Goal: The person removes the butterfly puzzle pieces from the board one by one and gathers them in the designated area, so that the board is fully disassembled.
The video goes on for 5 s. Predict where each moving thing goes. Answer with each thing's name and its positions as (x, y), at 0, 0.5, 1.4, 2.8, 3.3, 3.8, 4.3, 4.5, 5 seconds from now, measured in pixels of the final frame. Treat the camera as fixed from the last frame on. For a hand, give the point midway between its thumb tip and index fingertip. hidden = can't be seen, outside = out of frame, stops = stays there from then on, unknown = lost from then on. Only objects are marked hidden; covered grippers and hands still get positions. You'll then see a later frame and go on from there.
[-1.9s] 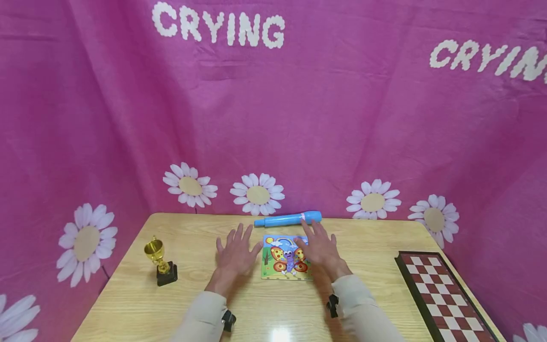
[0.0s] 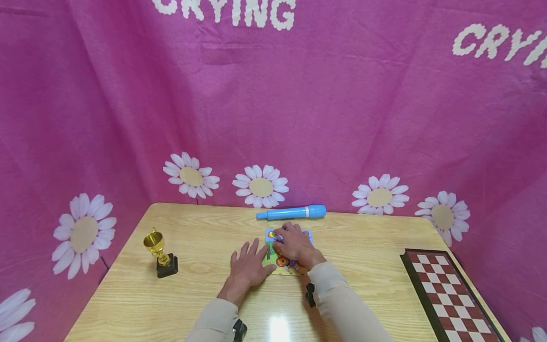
sun puzzle piece: (273, 235) (273, 235) (273, 233) (273, 234) (274, 234) (277, 237) (281, 247) (282, 252) (283, 267)
right hand: (277, 234) (276, 235) (276, 236) (277, 232) (279, 227) (284, 231) (287, 242) (289, 247) (290, 262)

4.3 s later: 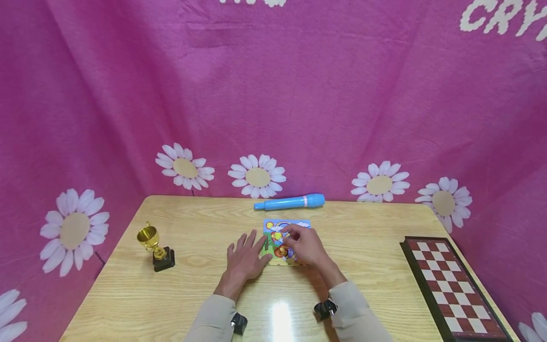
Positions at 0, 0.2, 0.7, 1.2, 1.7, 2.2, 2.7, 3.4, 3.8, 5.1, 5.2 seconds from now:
sun puzzle piece: (279, 238) (280, 244) (281, 259) (279, 273) stops
right hand: (285, 233) (287, 238) (288, 254) (285, 265) (285, 258) (285, 243) (286, 234) (283, 229) (283, 228) (287, 223) (287, 222)

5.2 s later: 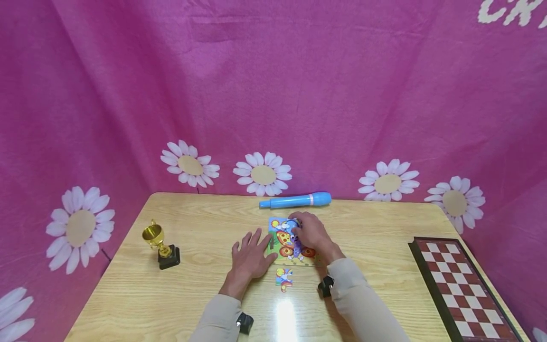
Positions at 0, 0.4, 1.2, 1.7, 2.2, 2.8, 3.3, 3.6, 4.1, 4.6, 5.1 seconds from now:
rainbow puzzle piece: (292, 224) (293, 226) (298, 231) (298, 244) (301, 263) (302, 274) (304, 278) stops
right hand: (293, 221) (296, 219) (302, 225) (304, 239) (305, 256) (306, 267) (305, 268) (307, 260) (310, 245) (307, 241) (306, 233)

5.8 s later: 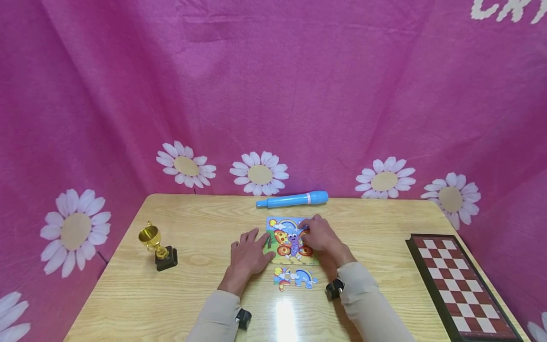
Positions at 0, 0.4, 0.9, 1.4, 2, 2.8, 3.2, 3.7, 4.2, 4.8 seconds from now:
cloud puzzle piece: (304, 223) (304, 223) (303, 223) (306, 226) (308, 226) (318, 244) (324, 253) (327, 270) (328, 278) (327, 280)
right hand: (303, 230) (303, 230) (303, 229) (305, 224) (308, 222) (319, 240) (323, 247) (328, 262) (329, 266) (312, 246)

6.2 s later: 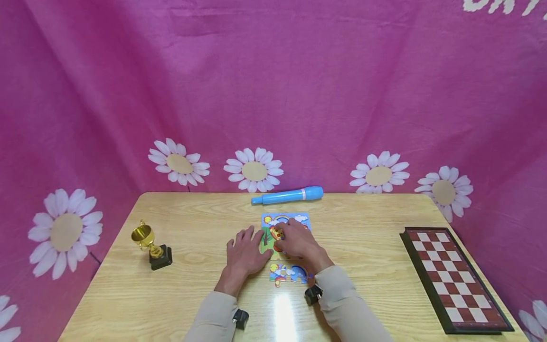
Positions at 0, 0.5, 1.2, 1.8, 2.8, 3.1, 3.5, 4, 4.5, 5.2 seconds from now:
tree and wing puzzle piece: (270, 234) (271, 233) (272, 232) (272, 233) (278, 239) (282, 251) (282, 268) (280, 282) (279, 292) (280, 296)
right hand: (279, 233) (279, 233) (281, 231) (283, 229) (288, 235) (291, 245) (293, 258) (292, 273) (289, 281) (292, 258)

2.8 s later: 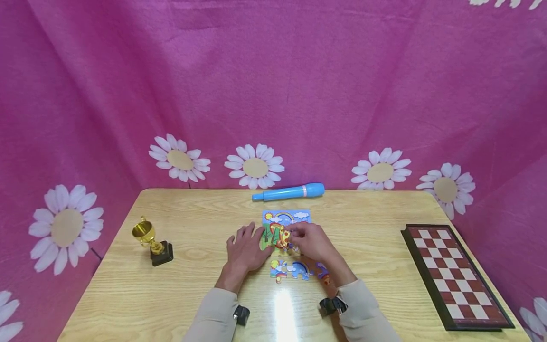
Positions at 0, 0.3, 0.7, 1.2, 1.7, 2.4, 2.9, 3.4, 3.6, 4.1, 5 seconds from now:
tree and wing puzzle piece: (279, 236) (283, 248) (282, 265) (281, 279) (279, 289) (281, 293) stops
right hand: (289, 232) (292, 242) (294, 255) (292, 270) (289, 278) (293, 255) (295, 242) (295, 234) (294, 232) stops

